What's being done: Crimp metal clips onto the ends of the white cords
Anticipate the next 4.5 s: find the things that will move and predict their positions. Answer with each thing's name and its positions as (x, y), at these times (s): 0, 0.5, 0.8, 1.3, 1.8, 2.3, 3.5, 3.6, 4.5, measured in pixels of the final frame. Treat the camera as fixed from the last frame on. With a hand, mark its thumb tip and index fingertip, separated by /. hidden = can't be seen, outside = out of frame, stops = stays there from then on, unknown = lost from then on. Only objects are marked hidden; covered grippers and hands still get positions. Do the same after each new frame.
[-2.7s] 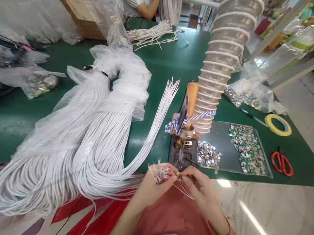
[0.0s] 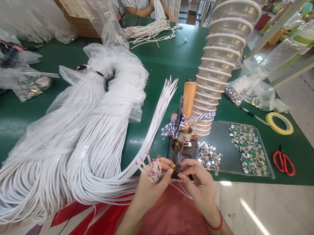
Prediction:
bunch of white cords with red tips: (154, 171) (154, 171) (152, 172) (152, 172) (165, 204) (168, 208) (167, 211) (168, 212) hidden
small metal clip: (177, 173) (177, 173) (176, 172) (176, 175) (186, 198) (198, 206) (190, 199) stops
left hand: (170, 168)/(172, 176) (171, 170)/(172, 176) (171, 170)/(173, 176) (170, 173)/(171, 179) (185, 200)/(183, 214) (192, 211)/(197, 218) (185, 204)/(183, 215) (187, 205)/(184, 217) unknown
right hand: (181, 173)/(181, 179) (180, 173)/(180, 179) (179, 172)/(180, 178) (179, 177)/(181, 183) (188, 192)/(183, 192) (198, 201)/(195, 199) (191, 201)/(189, 207) (192, 201)/(190, 207) (193, 202)/(196, 210)

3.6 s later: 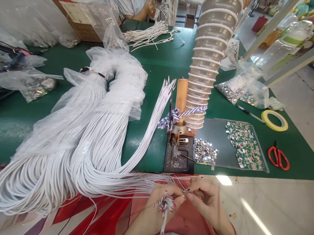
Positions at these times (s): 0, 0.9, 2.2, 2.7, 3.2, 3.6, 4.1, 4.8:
bunch of white cords with red tips: (166, 204) hidden (157, 193) (152, 180) (150, 167) stops
small metal clip: (186, 191) (188, 191) (185, 194) (177, 179) (174, 165) (175, 164) (174, 165) (173, 166)
right hand: (187, 192)/(186, 198) (189, 194)/(192, 201) (188, 194)/(182, 193) (190, 176)/(184, 178) (190, 168)/(184, 171) (181, 166)/(183, 173) (178, 166)/(177, 172) (177, 167)/(176, 175)

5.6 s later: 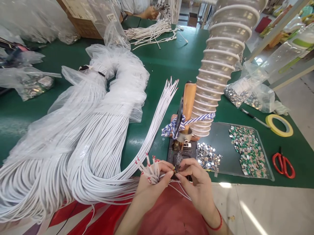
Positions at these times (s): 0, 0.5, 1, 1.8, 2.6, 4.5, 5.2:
bunch of white cords with red tips: (152, 172) (152, 172) (152, 171) (156, 195) (159, 202) (164, 208) (159, 199)
small metal clip: (176, 172) (176, 172) (176, 172) (181, 193) (187, 207) hidden hidden
left hand: (170, 172)/(172, 177) (171, 172)/(173, 177) (171, 171)/(173, 177) (177, 193)/(177, 203) (182, 203)/(184, 209) (183, 201)/(181, 215) (180, 196)/(177, 212)
right hand: (178, 173)/(180, 181) (178, 174)/(181, 181) (178, 173)/(181, 180) (187, 189)/(186, 191) (191, 200)/(184, 201) (185, 199)/(185, 211) (188, 202)/(183, 201)

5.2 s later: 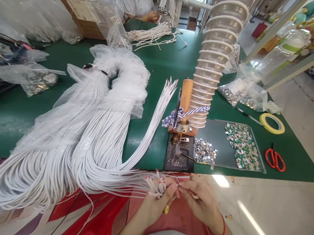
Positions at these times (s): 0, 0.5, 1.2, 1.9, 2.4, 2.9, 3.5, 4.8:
bunch of white cords with red tips: (158, 187) (162, 193) (160, 187) (165, 190) (152, 182) (154, 168) (156, 171) (159, 168)
small metal clip: hidden hidden hidden hidden hidden (198, 155) (177, 171) (178, 165)
left hand: (177, 183)/(175, 199) (180, 185)/(177, 204) (179, 179)/(176, 191) (181, 181)/(178, 190) (173, 177)/(176, 180) (172, 167)/(174, 172) (172, 168)/(174, 174) (171, 165)/(173, 172)
right hand: (185, 188)/(180, 188) (183, 184)/(183, 193) (184, 184)/(182, 184) (184, 180)/(182, 188) (193, 169)/(191, 172) (199, 155)/(198, 157) (179, 169)/(179, 173) (187, 165)/(186, 170)

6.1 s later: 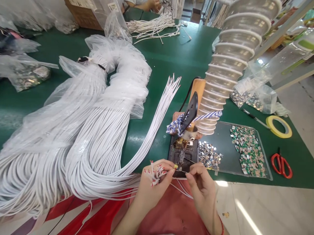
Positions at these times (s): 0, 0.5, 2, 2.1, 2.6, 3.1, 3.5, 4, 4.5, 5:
bunch of white cords with red tips: (157, 174) (159, 175) (159, 174) (159, 174) (155, 193) (160, 198) (168, 198) (172, 203) (166, 201) (156, 176)
small metal clip: (179, 170) (179, 172) (178, 172) (178, 172) (180, 191) (185, 199) hidden hidden hidden hidden
left hand: (172, 168)/(174, 175) (173, 168)/(174, 177) (172, 168)/(174, 177) (171, 168)/(174, 178) (175, 185)/(177, 198) (183, 197)/(182, 211) (189, 198)/(192, 208) (191, 207)/(185, 212) (183, 194)/(182, 205) (177, 178)/(178, 181)
right hand: (188, 173)/(189, 180) (183, 175)/(184, 180) (182, 174)/(182, 180) (181, 174)/(182, 181) (183, 188)/(179, 187) (188, 195)/(182, 192) (193, 203)/(189, 203) (189, 201)/(189, 213) (187, 190)/(188, 200) (207, 164)/(207, 170)

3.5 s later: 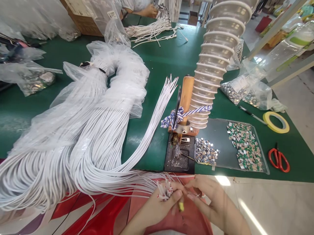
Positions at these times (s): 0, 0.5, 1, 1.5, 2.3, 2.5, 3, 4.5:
bunch of white cords with red tips: (165, 191) (169, 196) (163, 194) (154, 171) (156, 167) (155, 167) (158, 170) (160, 167)
small metal clip: hidden hidden hidden (203, 158) (187, 170) (178, 171) (176, 169) (177, 166)
left hand: (185, 190)/(188, 201) (187, 200)/(182, 204) (180, 187)/(180, 198) (174, 172)/(175, 175) (173, 168)/(173, 175) (173, 169)/(174, 175) (171, 169)/(171, 175) (170, 168)/(172, 171)
right hand: (189, 196)/(185, 195) (185, 193)/(185, 204) (183, 183)/(184, 192) (203, 159)/(203, 164) (189, 168)/(189, 172) (182, 170)/(182, 172) (179, 169)/(177, 171) (183, 166)/(185, 172)

